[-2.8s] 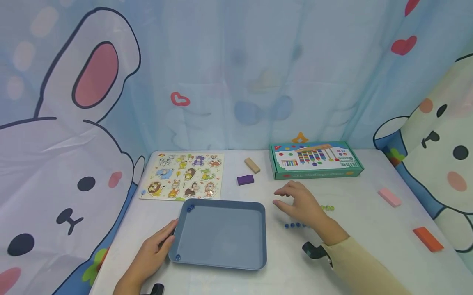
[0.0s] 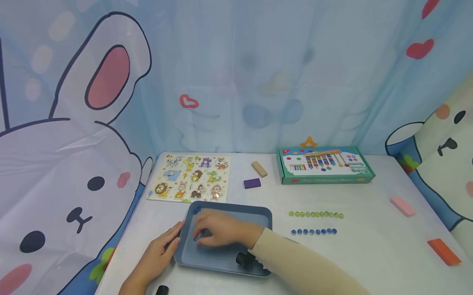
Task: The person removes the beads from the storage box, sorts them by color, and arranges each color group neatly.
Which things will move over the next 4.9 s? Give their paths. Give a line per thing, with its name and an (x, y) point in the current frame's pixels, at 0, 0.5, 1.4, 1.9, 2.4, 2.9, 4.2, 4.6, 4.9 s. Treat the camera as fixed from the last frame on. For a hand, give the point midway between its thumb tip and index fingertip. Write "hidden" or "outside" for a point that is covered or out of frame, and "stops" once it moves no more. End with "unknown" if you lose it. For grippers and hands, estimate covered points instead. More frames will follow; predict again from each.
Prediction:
blue glass bead: (196, 239) (222, 217) (280, 197) (321, 206) (339, 222) (340, 229) hidden (339, 230) (339, 230)
right hand: (203, 241) (229, 218) (287, 199) (327, 208) (346, 224) (347, 232) (301, 202) (249, 208) (227, 214)

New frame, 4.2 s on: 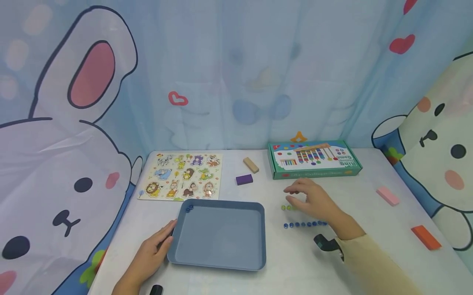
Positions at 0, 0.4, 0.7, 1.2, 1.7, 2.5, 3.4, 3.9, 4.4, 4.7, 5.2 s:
blue glass bead: (187, 211) (187, 211) (187, 211) (187, 211) (187, 214) (188, 218) (224, 197) (258, 190) (294, 195) (315, 201) (338, 212)
right hand: (292, 196) (241, 204) (220, 211) (200, 216) (194, 218) (193, 220) (231, 199) (265, 191) (300, 196) (322, 201) (343, 215)

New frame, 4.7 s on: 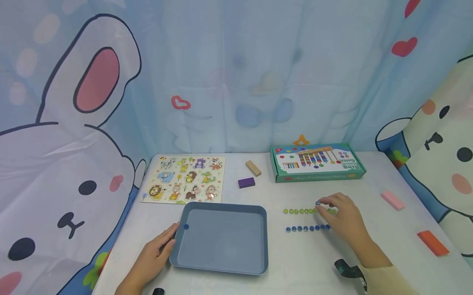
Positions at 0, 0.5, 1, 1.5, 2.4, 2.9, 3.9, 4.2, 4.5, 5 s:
blue glass bead: (318, 204) (341, 216) (337, 225) stops
right hand: (324, 205) (346, 218) (344, 227) (344, 226) (277, 201) (235, 204) (201, 217) (198, 215) stops

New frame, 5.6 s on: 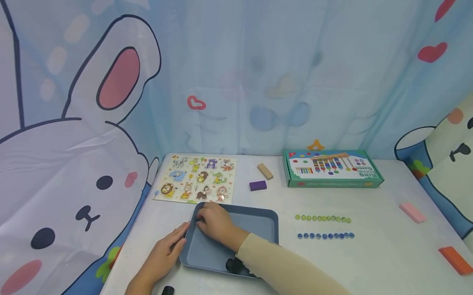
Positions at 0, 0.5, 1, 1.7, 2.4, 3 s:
dark blue glass bead: (198, 219) (212, 215) (243, 201) (289, 198) (343, 209) (358, 229)
right hand: (205, 221) (218, 217) (248, 203) (295, 199) (348, 211) (364, 230)

